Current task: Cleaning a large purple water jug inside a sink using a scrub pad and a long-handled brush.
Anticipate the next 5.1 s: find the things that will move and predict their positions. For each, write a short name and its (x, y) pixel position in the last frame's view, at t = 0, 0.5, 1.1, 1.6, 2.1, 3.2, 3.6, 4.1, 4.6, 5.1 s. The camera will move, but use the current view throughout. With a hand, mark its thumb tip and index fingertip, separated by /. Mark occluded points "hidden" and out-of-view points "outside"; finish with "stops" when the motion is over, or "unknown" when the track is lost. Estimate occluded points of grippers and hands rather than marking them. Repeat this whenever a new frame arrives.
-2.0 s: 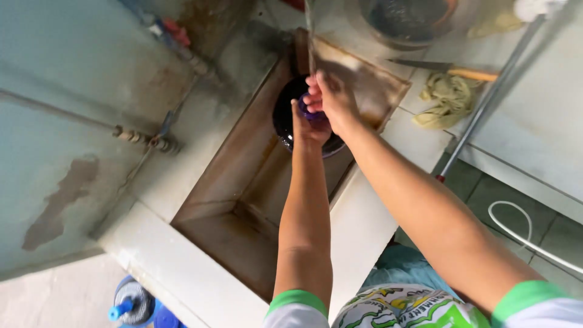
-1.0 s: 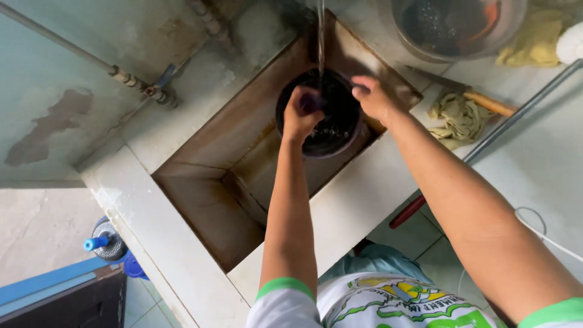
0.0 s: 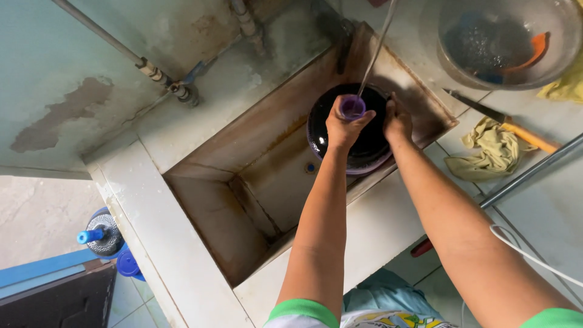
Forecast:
large purple water jug: (352, 130) (351, 128) (350, 129) (348, 129) (331, 133) (294, 103) (289, 100) (282, 98) (276, 102) (343, 104)
left hand: (373, 113)/(356, 103) (374, 110)/(359, 100) (373, 110)/(358, 101) (371, 110)/(356, 101) (284, 116)/(268, 111) (233, 173)/(252, 164) (281, 151)/(285, 150) (274, 150)/(284, 145) (254, 157)/(268, 145) (226, 115)/(232, 118)
right hand: (389, 101)/(392, 91) (389, 99)/(392, 90) (388, 99)/(391, 90) (387, 100)/(390, 91) (387, 106)/(393, 88) (343, 110)/(380, 69) (266, 165)/(299, 92) (239, 202)/(263, 125) (264, 214)/(293, 136) (414, 95)/(434, 96)

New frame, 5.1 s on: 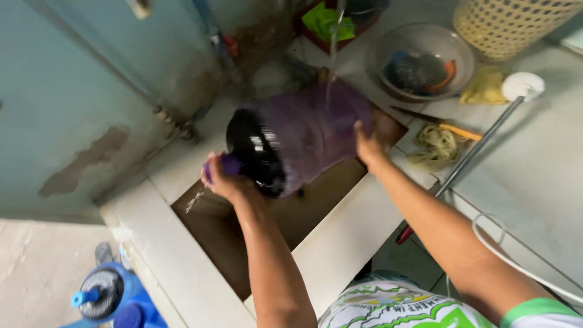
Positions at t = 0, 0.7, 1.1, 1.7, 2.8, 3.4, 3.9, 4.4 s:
large purple water jug: (305, 137) (319, 156) (319, 157) (311, 159) (312, 158) (312, 157) (312, 156) (306, 156)
left hand: (210, 158)/(215, 160) (341, 116)/(329, 113) (323, 104)/(325, 112) (297, 106)/(316, 114) (314, 101)/(326, 112) (314, 101)/(325, 113) (314, 99)/(326, 113) (326, 125)/(308, 119)
right hand: (358, 123)/(375, 122) (335, 152)/(339, 142) (333, 170)/(341, 146) (330, 171)/(337, 146) (331, 168)/(338, 146) (331, 167)/(338, 146) (330, 167)/(337, 146) (328, 169)/(330, 147)

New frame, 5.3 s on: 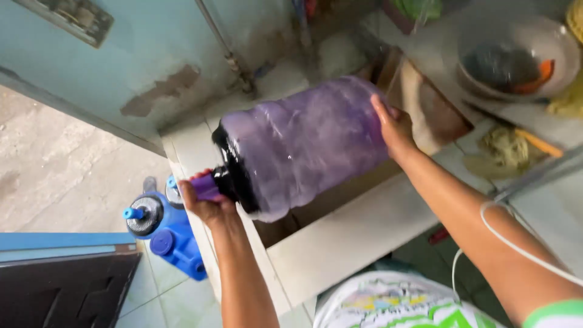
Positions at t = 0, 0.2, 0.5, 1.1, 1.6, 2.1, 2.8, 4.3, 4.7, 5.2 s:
large purple water jug: (301, 149) (296, 117) (308, 104) (316, 105) (308, 102) (321, 101) (365, 124) (377, 134) stops
left hand: (174, 187)/(185, 182) (151, 196)/(166, 180) (168, 184)/(184, 174) (248, 166)/(266, 155) (258, 167)/(272, 156) (261, 163)/(272, 155) (313, 107)/(305, 109) (407, 99)/(395, 96) stops
right hand: (373, 96)/(371, 111) (385, 97)/(382, 104) (408, 91)/(407, 109) (335, 100)/(352, 47) (283, 138)/(303, 83) (308, 145)/(326, 88) (419, 123)/(411, 129) (403, 130)/(421, 135) stops

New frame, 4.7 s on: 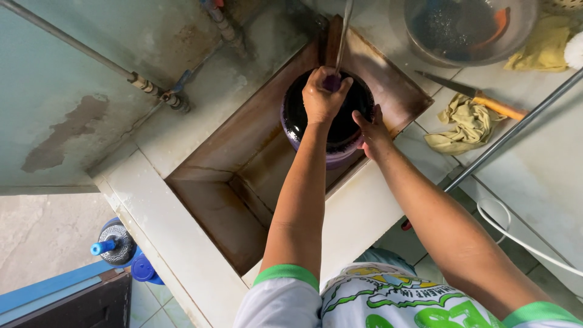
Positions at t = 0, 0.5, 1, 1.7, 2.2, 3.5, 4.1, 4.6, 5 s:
large purple water jug: (328, 119) (328, 118) (329, 119) (329, 121) (255, 147) (326, 110) (342, 116) (330, 117) (291, 144)
left hand: (348, 79)/(336, 76) (347, 79)/(336, 76) (347, 80)/(336, 76) (348, 82)/(336, 77) (106, 226)/(99, 227) (254, 158)/(274, 153) (296, 132)/(306, 128) (292, 143)/(299, 145) (267, 140)/(241, 137)
right hand: (355, 109)/(379, 107) (355, 108)/(379, 107) (355, 109)/(375, 105) (355, 109)/(371, 105) (343, 110)/(344, 101) (352, 99)/(388, 66) (339, 119)/(367, 84) (314, 139)/(334, 109) (292, 196)/(282, 168)

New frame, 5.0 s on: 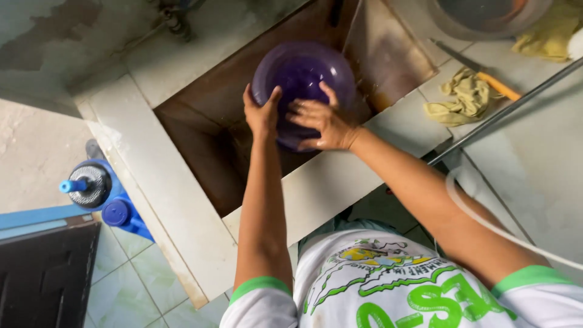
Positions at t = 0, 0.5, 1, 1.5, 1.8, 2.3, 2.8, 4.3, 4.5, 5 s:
large purple water jug: (303, 96) (295, 99) (294, 105) (303, 100) (306, 94) (305, 89) (306, 94) (303, 87) (297, 101) (302, 97)
left hand: (278, 88)/(250, 84) (262, 97)/(242, 99) (257, 101)/(240, 104) (268, 94)/(249, 98) (276, 85)/(249, 90) (274, 81)/(249, 85) (275, 77)/(251, 78) (279, 99)/(269, 82) stops
right hand: (298, 146)/(292, 117) (296, 144)/(285, 108) (293, 147)/(282, 114) (308, 146)/(294, 111) (325, 138)/(305, 106) (325, 133)/(311, 100) (314, 142)/(306, 104) (293, 114)/(296, 69) (306, 150)/(285, 109) (290, 128)/(291, 83)

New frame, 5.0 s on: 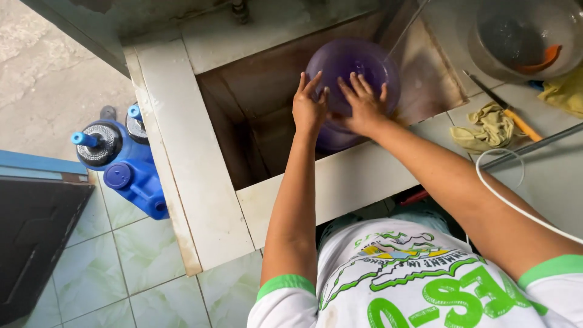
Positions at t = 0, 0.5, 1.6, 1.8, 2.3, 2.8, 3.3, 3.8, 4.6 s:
large purple water jug: (349, 93) (359, 95) (362, 92) (339, 94) (358, 88) (300, 112) (325, 41) (313, 31) (274, 45)
left hand: (327, 89)/(320, 72) (323, 95)/(315, 78) (330, 98)/(315, 88) (289, 96)/(276, 97) (312, 104)/(299, 99) (274, 116)/(255, 122) (223, 61)/(247, 50) (209, 13)/(244, 18) (159, 41)/(200, 28)
right hand: (329, 120)/(340, 78) (334, 119)/(350, 72) (345, 119)/(360, 74) (342, 136)/(334, 93) (343, 104)/(367, 72) (352, 107)/(361, 89) (408, 17)/(383, 18) (423, 3)/outside (408, 16)/outside

